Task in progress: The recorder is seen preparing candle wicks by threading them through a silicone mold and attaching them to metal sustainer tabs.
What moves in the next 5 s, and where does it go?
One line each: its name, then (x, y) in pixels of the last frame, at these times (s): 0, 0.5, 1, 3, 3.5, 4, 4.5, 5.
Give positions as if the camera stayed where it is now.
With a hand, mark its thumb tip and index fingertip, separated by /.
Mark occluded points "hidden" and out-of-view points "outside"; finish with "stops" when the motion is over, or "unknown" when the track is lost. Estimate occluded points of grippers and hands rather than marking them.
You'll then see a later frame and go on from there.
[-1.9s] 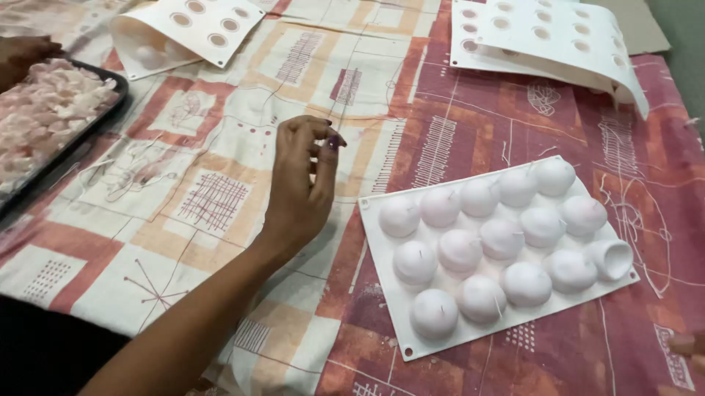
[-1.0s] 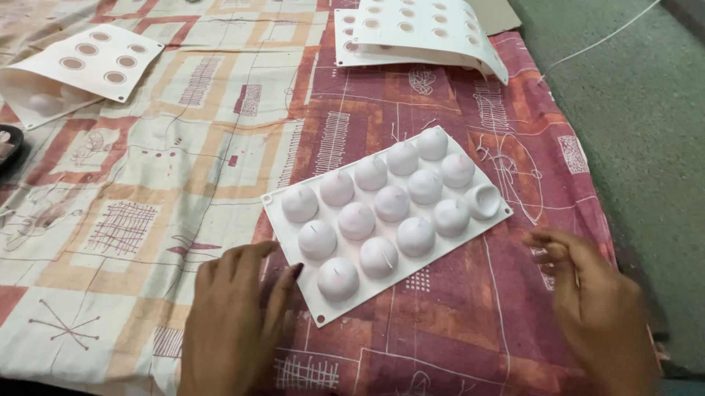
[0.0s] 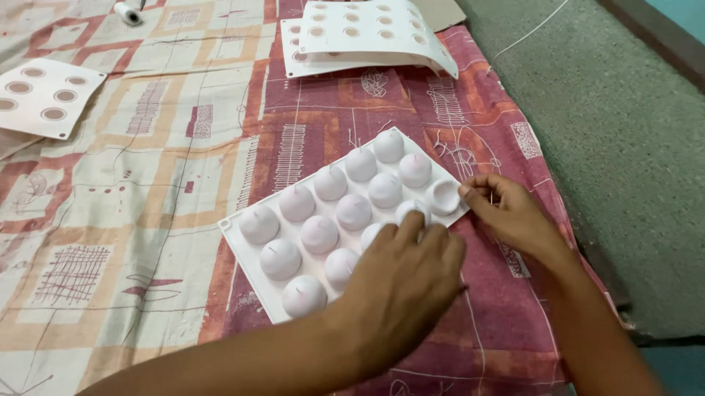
white silicone mold with wicks: (347, 225) (343, 230) (337, 228) outside (317, 32) stops
empty white silicone mold: (39, 99) (39, 99) (39, 99) (39, 99) (39, 99) outside outside (337, 264)
left hand: (459, 294)/(442, 253) (440, 208)/(429, 158) (437, 206)/(434, 166) outside (154, 81)/(137, 60) (10, 80)/(8, 76) (122, 30)/(127, 77) (283, 322)/(276, 294)
right hand: (464, 190)/(460, 190) (468, 168)/(452, 158) (470, 168)/(449, 157) (438, 194)/(443, 182) (439, 198)/(445, 190) (443, 198)/(449, 194) (443, 202)/(449, 196) (439, 199)/(445, 190)

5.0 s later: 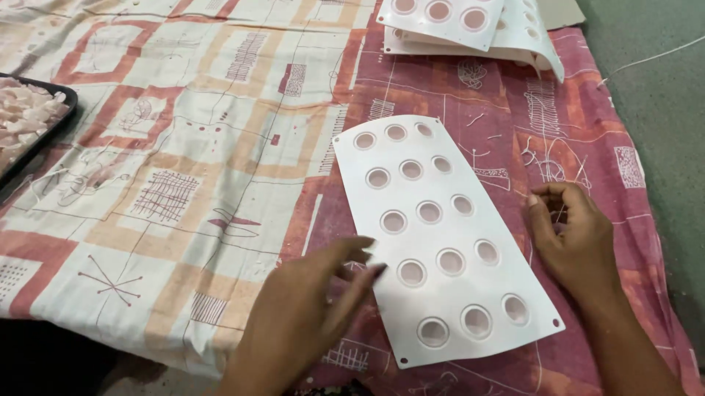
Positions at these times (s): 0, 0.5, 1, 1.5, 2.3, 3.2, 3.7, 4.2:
empty white silicone mold: (435, 236) (444, 242) (414, 207) (362, 180) (349, 172) stops
metal needle: (560, 216) (560, 281) hidden hidden hidden hidden hidden hidden
short white wick thread: hidden hidden hidden hidden (561, 142) (565, 145) (489, 155) (411, 179)
left hand: (376, 277)/(367, 251) (370, 163)/(353, 130) (314, 119)/(310, 121) (361, 162)/(342, 113) (527, 144)/(531, 133) (558, 145)/(548, 137) (471, 151)/(462, 145) (395, 175)/(385, 167)
right hand: (531, 198)/(537, 191) (525, 280)/(536, 252) (548, 213)/(564, 189) (648, 157)/(634, 138) (606, 145)/(598, 152) (561, 158)/(569, 148) (556, 149)/(559, 136) (433, 195)/(432, 188)

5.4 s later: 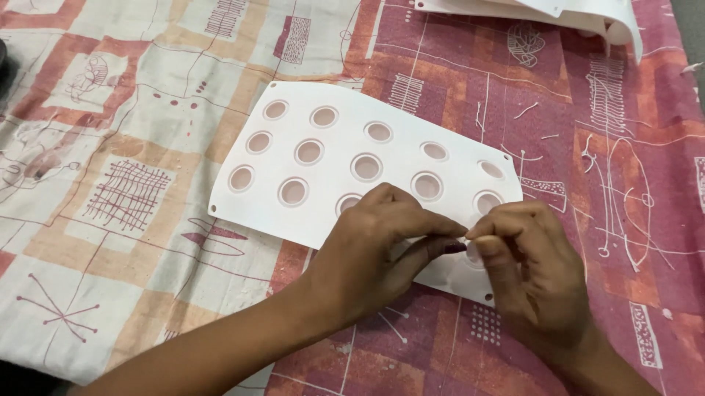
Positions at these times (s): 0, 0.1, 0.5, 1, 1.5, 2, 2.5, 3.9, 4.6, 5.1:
metal needle: hidden hidden (491, 240) (481, 240) (474, 243) (468, 243) (465, 241) stops
short white wick thread: (466, 238) (472, 231) (467, 225) (469, 226) (466, 226) (462, 225) stops
left hand: (451, 250)/(456, 230) (448, 244)/(458, 229) (444, 236)/(462, 225) stops
right hand: (478, 243)/(475, 236) (522, 243)/(493, 234) (538, 259)/(529, 246) (486, 252)/(489, 242) (477, 253)/(482, 244) (469, 257)/(475, 245) (467, 259)/(471, 245) (463, 261)/(468, 250) (463, 259)/(466, 255) (464, 261)/(466, 258)

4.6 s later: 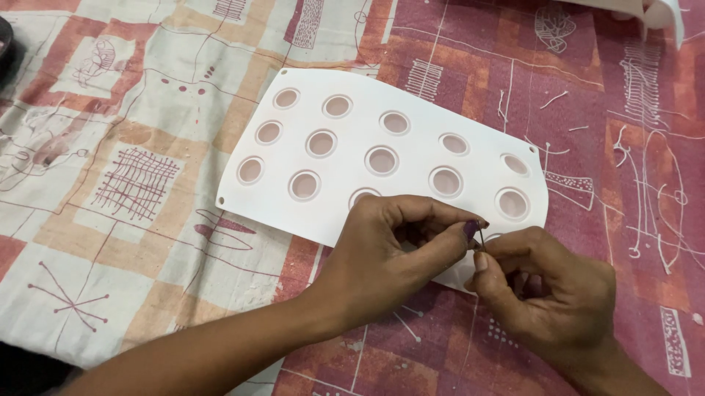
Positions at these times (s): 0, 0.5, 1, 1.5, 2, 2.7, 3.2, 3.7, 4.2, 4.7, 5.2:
short white wick thread: (480, 224) (483, 223) (487, 226) (483, 223) (487, 230) (479, 228) (496, 234) (503, 246) (499, 258) (491, 248) (495, 257)
left hand: (470, 237)/(480, 229) (469, 236)/(482, 229) (467, 237)/(485, 227) (463, 243)/(462, 212) (469, 251)/(472, 230) (461, 249)/(460, 219) (471, 247)/(483, 229) (479, 259)/(485, 243) (474, 264)/(476, 252) (474, 260)/(474, 252) (469, 259)/(474, 255)
right hand: (484, 258)/(487, 253) (485, 260)/(487, 256) (483, 263)/(486, 256) (488, 260)/(498, 252) (484, 264)/(494, 249) (492, 262)/(498, 252) (529, 257)/(519, 245) (501, 253)/(507, 235) (557, 225)/(557, 221) (493, 250)/(503, 238) (532, 225)/(547, 222)

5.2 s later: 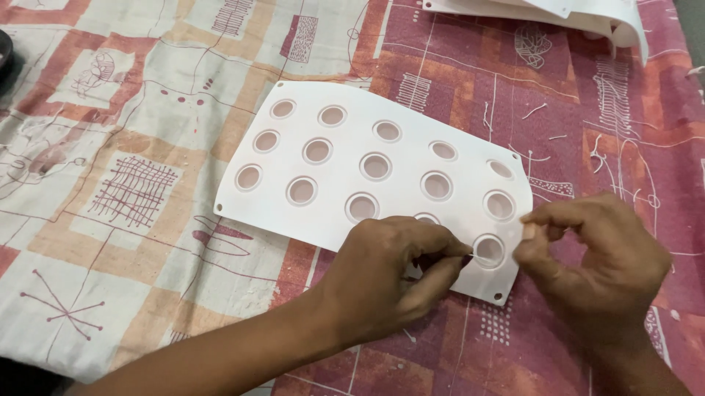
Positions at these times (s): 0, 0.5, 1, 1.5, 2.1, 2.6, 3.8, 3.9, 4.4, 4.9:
short white wick thread: (481, 257) (477, 243) (479, 255) (481, 252) (486, 252) (484, 249) (471, 219) stops
left hand: (457, 260)/(463, 256) (453, 254)/(457, 251) (460, 268)/(462, 265) (456, 263)/(456, 262) (480, 288)/(476, 228) (469, 259)/(473, 251) (454, 231)/(466, 220) stops
right hand: (515, 229)/(529, 225) (495, 259)/(498, 233) (492, 255)/(494, 242) (507, 255)/(507, 236) (500, 253)/(499, 245) (495, 256)/(495, 246) (482, 259)/(479, 242) stops

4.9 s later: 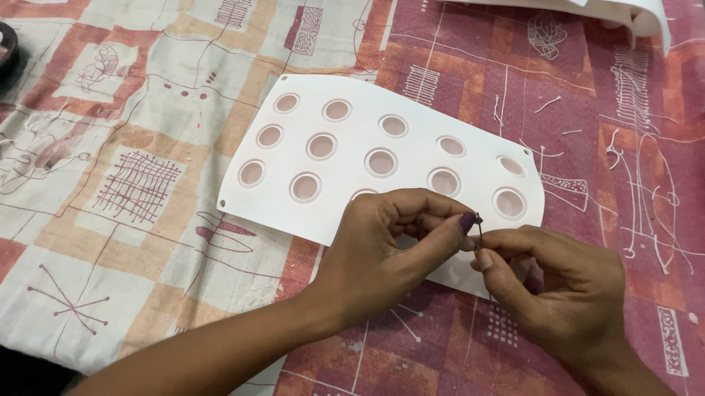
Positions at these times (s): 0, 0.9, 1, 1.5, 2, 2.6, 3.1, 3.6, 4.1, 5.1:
short white wick thread: (477, 218) (476, 222) (475, 220) (475, 221) (475, 220) (474, 225) (474, 223) (475, 225) (475, 225) (494, 218)
left hand: (463, 228)/(473, 221) (461, 231)/(472, 222) (461, 232)/(472, 220) (461, 231)/(471, 220) (465, 230)/(472, 225) (463, 233)/(472, 231) (464, 232)/(472, 229) (463, 235)/(475, 224) (465, 233)/(476, 229) (459, 240)/(464, 208)

